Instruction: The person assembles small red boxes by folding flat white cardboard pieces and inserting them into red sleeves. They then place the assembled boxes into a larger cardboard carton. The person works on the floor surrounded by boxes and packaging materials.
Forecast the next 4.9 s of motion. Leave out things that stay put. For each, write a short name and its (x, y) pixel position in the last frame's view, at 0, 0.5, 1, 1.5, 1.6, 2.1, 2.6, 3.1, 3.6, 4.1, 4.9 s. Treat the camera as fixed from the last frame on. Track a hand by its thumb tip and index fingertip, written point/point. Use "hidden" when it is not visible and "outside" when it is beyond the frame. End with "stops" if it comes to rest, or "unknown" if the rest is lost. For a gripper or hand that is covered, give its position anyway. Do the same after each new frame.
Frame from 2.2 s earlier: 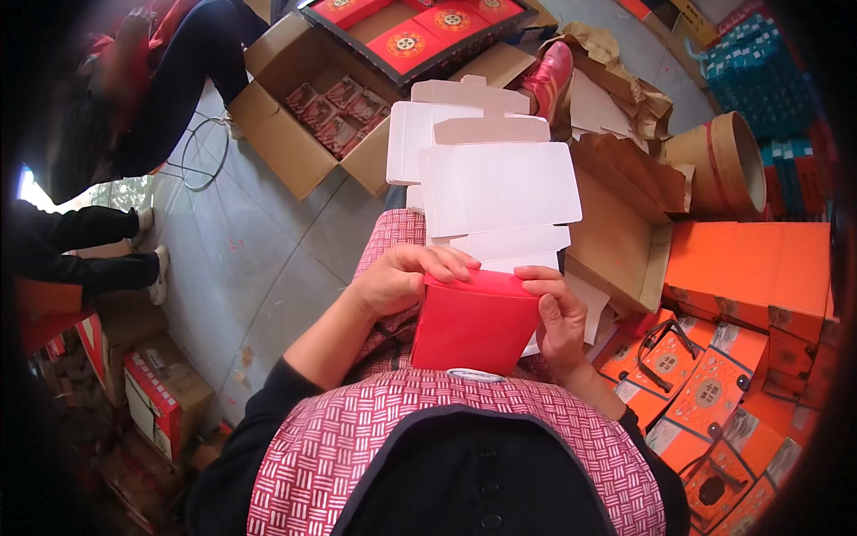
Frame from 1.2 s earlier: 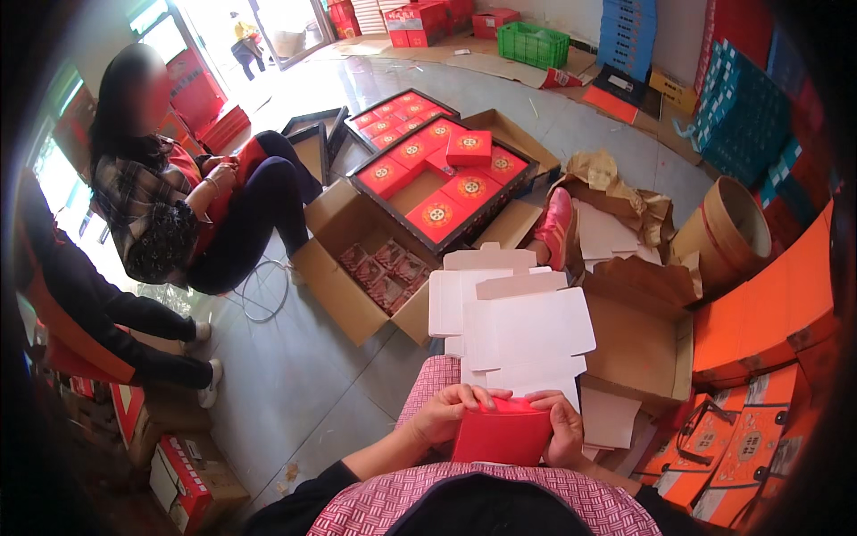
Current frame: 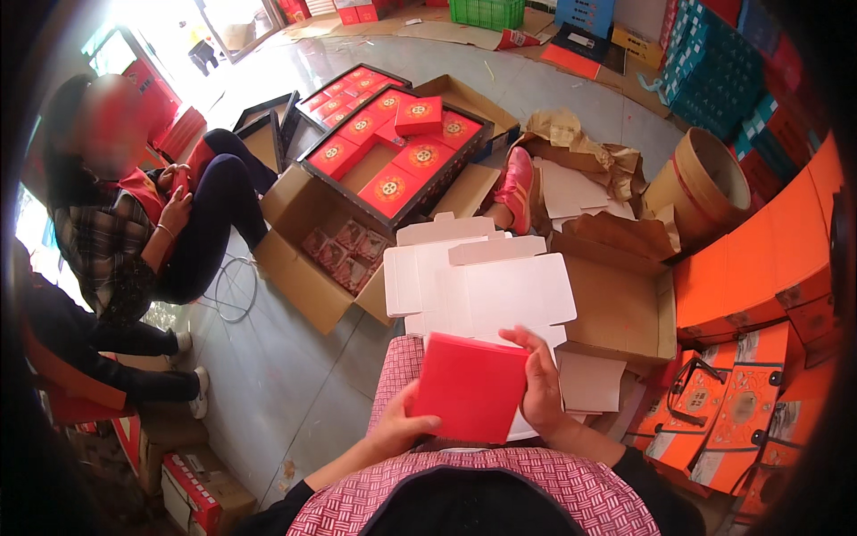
red gift box with gold emblem: (470, 387) (370, 171) (388, 180) stops
red and white folding box: (509, 306) (496, 331) (510, 332) (493, 324) (492, 320) (494, 322) (482, 352) (477, 376) (476, 384) (477, 387) (484, 386)
left hand: (437, 418)/(443, 382) (361, 205)/(355, 173) (353, 180)/(340, 147) outside outside (440, 375)/(445, 342) (439, 412)/(447, 407) (462, 360)/(464, 353) (464, 362)/(466, 355) (463, 371)/(466, 359) (463, 365)/(456, 330)
right hand: (531, 352)/(515, 335) (499, 359)/(496, 351) (501, 365)/(495, 357) (496, 365)/(493, 361) (498, 363)/(495, 359) (536, 418)/(533, 406) (543, 281)/(542, 263) (510, 334)/(506, 330) (473, 327)/(458, 326) (471, 354)/(454, 334) (481, 338)/(466, 325)

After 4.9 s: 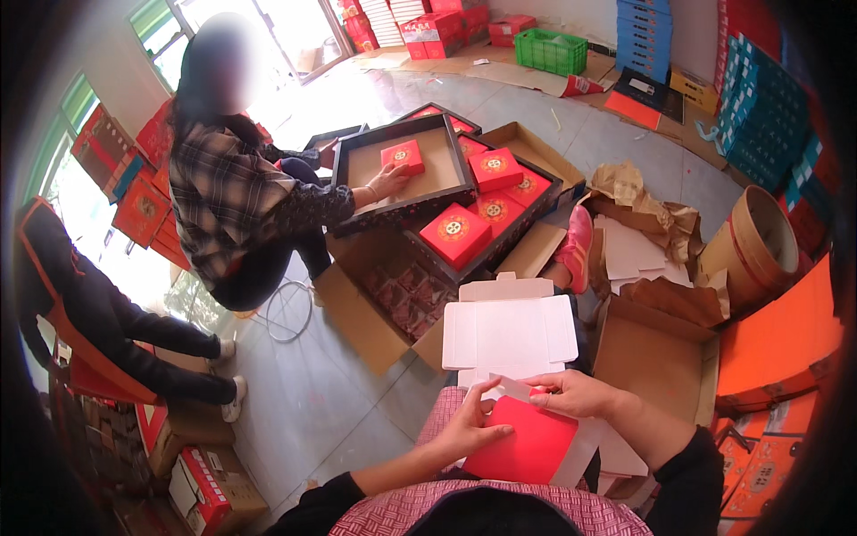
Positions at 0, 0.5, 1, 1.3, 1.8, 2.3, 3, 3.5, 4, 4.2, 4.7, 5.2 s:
red and white folding box: (525, 441) (520, 453) (519, 454) (515, 455) (515, 444) (511, 454) (529, 379) (511, 424) (512, 427) (513, 433) (523, 437) (523, 437)
left hand: (512, 425)/(510, 390) (507, 436)/(498, 415) (505, 440)/(495, 418) (507, 435)/(511, 422) (507, 422)/(514, 416) (503, 426)/(511, 419) (460, 377)/(435, 337) (484, 390)/(490, 371) (484, 388)/(492, 372) (481, 396)/(485, 385) (501, 405)/(498, 392) (503, 414)/(492, 384)
right hand: (532, 401)/(520, 386) (535, 412)/(516, 400) (528, 419)/(505, 402) (527, 424)/(503, 406) (549, 422)/(525, 407) (544, 434)/(520, 418) (572, 390)/(574, 354) (556, 394)/(552, 374) (555, 395)/(550, 384) (556, 403)/(557, 401) (527, 399)/(513, 383) (523, 403)/(508, 381)

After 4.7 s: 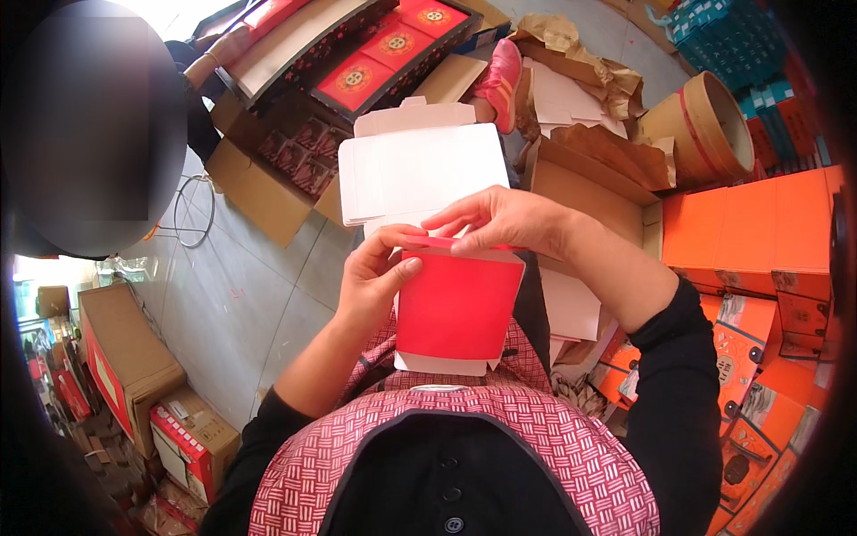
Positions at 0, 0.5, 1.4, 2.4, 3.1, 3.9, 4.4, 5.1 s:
red and white folding box: (455, 303) (456, 304) (451, 309) (438, 324) (411, 314) (422, 309) (431, 300) (411, 290)
bunch of flat white box blanks: (569, 301) (569, 301) (569, 301) (569, 301) (542, 299) (747, 275) outside (320, 41)
left hand: (421, 263)/(414, 246) (425, 274)/(405, 236) (438, 272)/(439, 255) (427, 265)/(428, 256) (409, 250)/(401, 249) (423, 256)/(420, 252) (438, 255)/(436, 250) (417, 252)/(416, 247)
right hand: (452, 252)/(432, 233) (448, 257)/(426, 231) (485, 249)/(474, 243) (443, 246)/(453, 253) (568, 324)/(571, 329) (816, 267)/(816, 235) outside (407, 119)/(401, 119)

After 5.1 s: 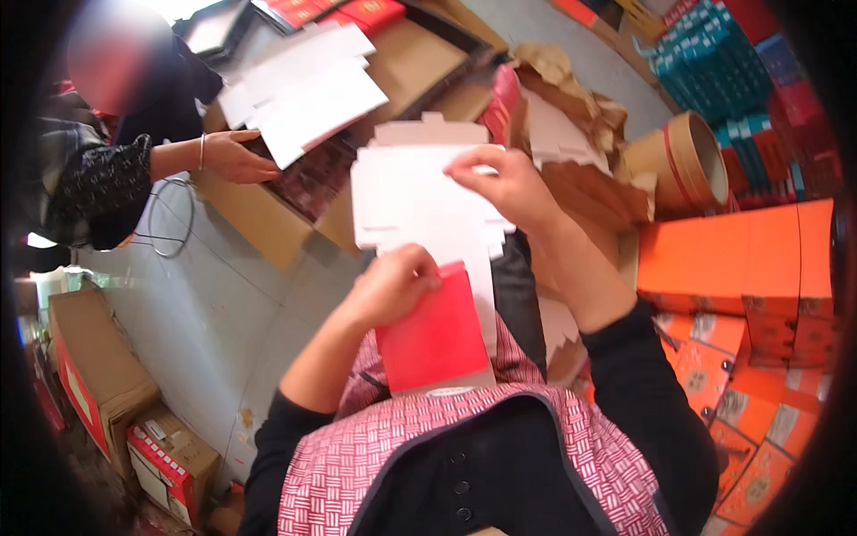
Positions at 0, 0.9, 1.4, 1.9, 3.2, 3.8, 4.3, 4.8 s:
red and white folding box: (433, 332) (450, 357) (449, 359) (457, 354) (327, 357) (224, 381) (280, 304) (209, 213)
stack of flat white box blanks: (426, 201) (426, 201) (426, 201) (426, 201) (610, 253) (556, 283) (568, 259) (568, 259)
left hand: (441, 296)/(440, 291) (462, 310)/(456, 301) (462, 308)/(457, 301) (428, 322)/(424, 296) (272, 335)/(281, 324) (148, 380)/(153, 364) (209, 315)/(206, 309) (164, 232)/(180, 230)
right hand: (450, 166)/(441, 164) (491, 289)/(482, 282) (483, 305)/(481, 296) (498, 306)/(495, 297) (643, 268)/(649, 257) (600, 258)/(614, 255) (341, 303)/(316, 256) (335, 149)/(340, 157)

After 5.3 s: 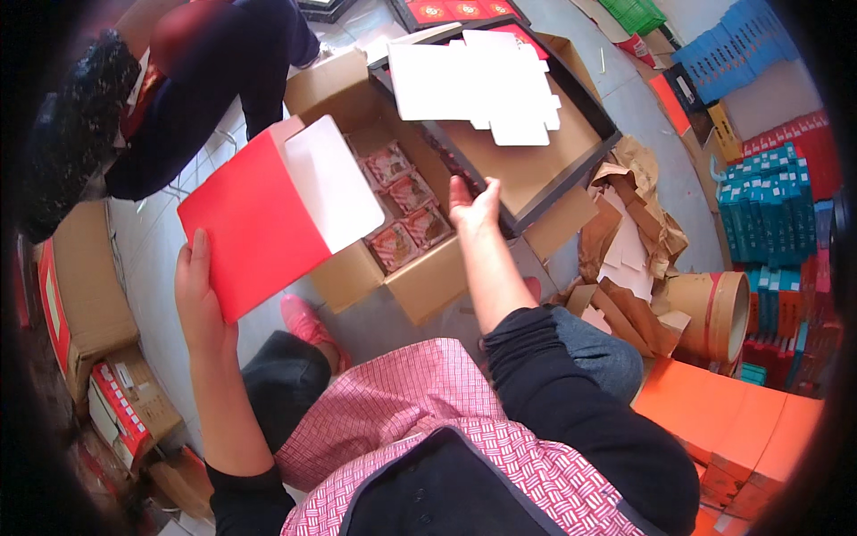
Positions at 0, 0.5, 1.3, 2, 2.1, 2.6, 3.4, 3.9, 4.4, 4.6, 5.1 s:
red and white folding box: (261, 218) (264, 225) (277, 237) (353, 260) (318, 288) (445, 467) (434, 484) (439, 478) stops
black gift tray: (498, 127) (471, 83) (467, 75) stops
left hand: (194, 233)/(214, 227) (193, 240)/(212, 226) (206, 245)/(229, 230) (261, 297)/(299, 257) (255, 348)/(270, 305) (370, 505)/(318, 458) (395, 463)/(403, 453) (407, 464)/(393, 451) (425, 466)/(411, 460) (426, 470)/(411, 467) (413, 459)/(400, 462)
right hand: (491, 175)/(475, 174) (521, 132)/(511, 138) (505, 196)/(515, 188) (555, 419)/(514, 419) unknown

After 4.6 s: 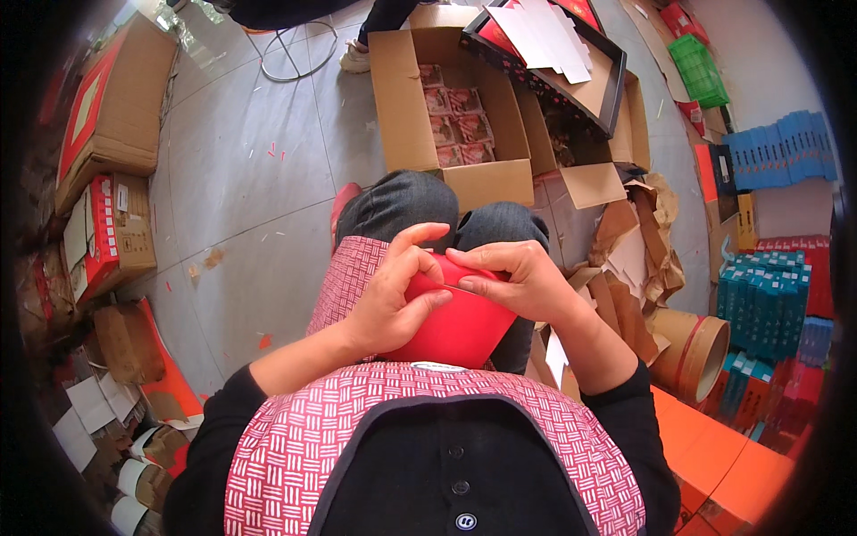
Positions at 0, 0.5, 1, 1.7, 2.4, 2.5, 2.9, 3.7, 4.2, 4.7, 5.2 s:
red and white folding box: (451, 315) (455, 315) (448, 320) (433, 330) (424, 292) (430, 291) (538, 125) (601, 93) (601, 93) (601, 93) hidden
stack of flat white box blanks: (556, 355) (556, 355) (556, 355) (556, 355) (556, 355) (556, 355) (556, 355) (556, 355) (556, 355) (556, 355) (603, 361)
left hand: (446, 300)/(437, 283) (434, 288)/(424, 280) (429, 291)/(416, 285) (430, 312)/(424, 282) (392, 238)/(394, 241) (396, 225)/(402, 235) (415, 121)/(432, 148) (466, 96)/(470, 101) (472, 129)/(472, 135) (420, 188)/(422, 193) (419, 229)/(423, 234)
right hand: (465, 283)/(454, 254) (522, 261)/(514, 252) (508, 293)/(507, 282) (489, 310)/(483, 297) (494, 285)/(503, 244) (478, 292)/(465, 260) (551, 142)/(546, 132) (589, 157)/(587, 159) (547, 367)/(562, 365) (542, 365)/(544, 365) (548, 366)/(547, 365)

